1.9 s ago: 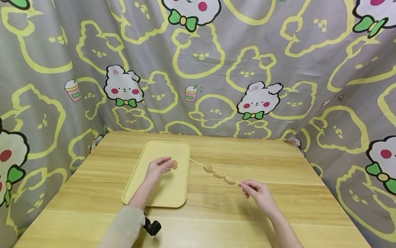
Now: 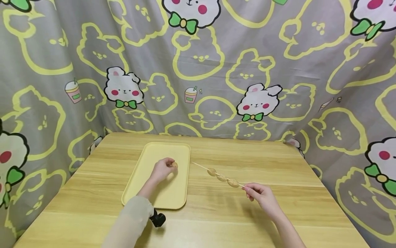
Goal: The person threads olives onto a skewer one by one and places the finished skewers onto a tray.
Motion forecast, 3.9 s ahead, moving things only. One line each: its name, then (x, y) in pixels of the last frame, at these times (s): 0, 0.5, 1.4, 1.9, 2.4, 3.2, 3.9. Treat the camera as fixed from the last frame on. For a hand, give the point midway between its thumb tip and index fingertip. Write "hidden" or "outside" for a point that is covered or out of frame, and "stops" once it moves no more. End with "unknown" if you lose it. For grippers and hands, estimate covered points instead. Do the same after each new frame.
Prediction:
wooden skewer with olives: (222, 178) (221, 179) (221, 184) (221, 183) (220, 184) stops
yellow-brown olive: (174, 165) (182, 164) (186, 169) (188, 168) (188, 171) (187, 172) (187, 176)
left hand: (175, 166) (184, 166) (190, 171) (189, 170) (190, 173) (190, 174) (192, 179)

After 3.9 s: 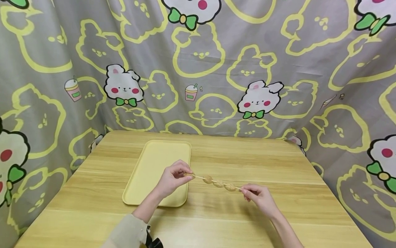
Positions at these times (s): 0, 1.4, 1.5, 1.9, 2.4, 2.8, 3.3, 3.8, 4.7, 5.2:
wooden skewer with olives: (218, 184) (214, 184) (214, 184) (213, 185) (203, 186) (197, 175) (185, 162) (173, 163) (167, 167) (165, 168)
yellow-brown olive: (187, 174) (192, 177) (192, 177) (190, 177) (183, 173) (180, 160) (173, 147) (169, 149) (169, 154) (168, 155)
left hand: (192, 177) (194, 179) (194, 180) (193, 179) (181, 168) (163, 169) (136, 181) (130, 190) (131, 193) (131, 194)
right hand: (243, 192) (238, 192) (238, 193) (239, 195) (227, 201) (218, 193) (200, 183) (177, 184) (160, 186) (157, 190)

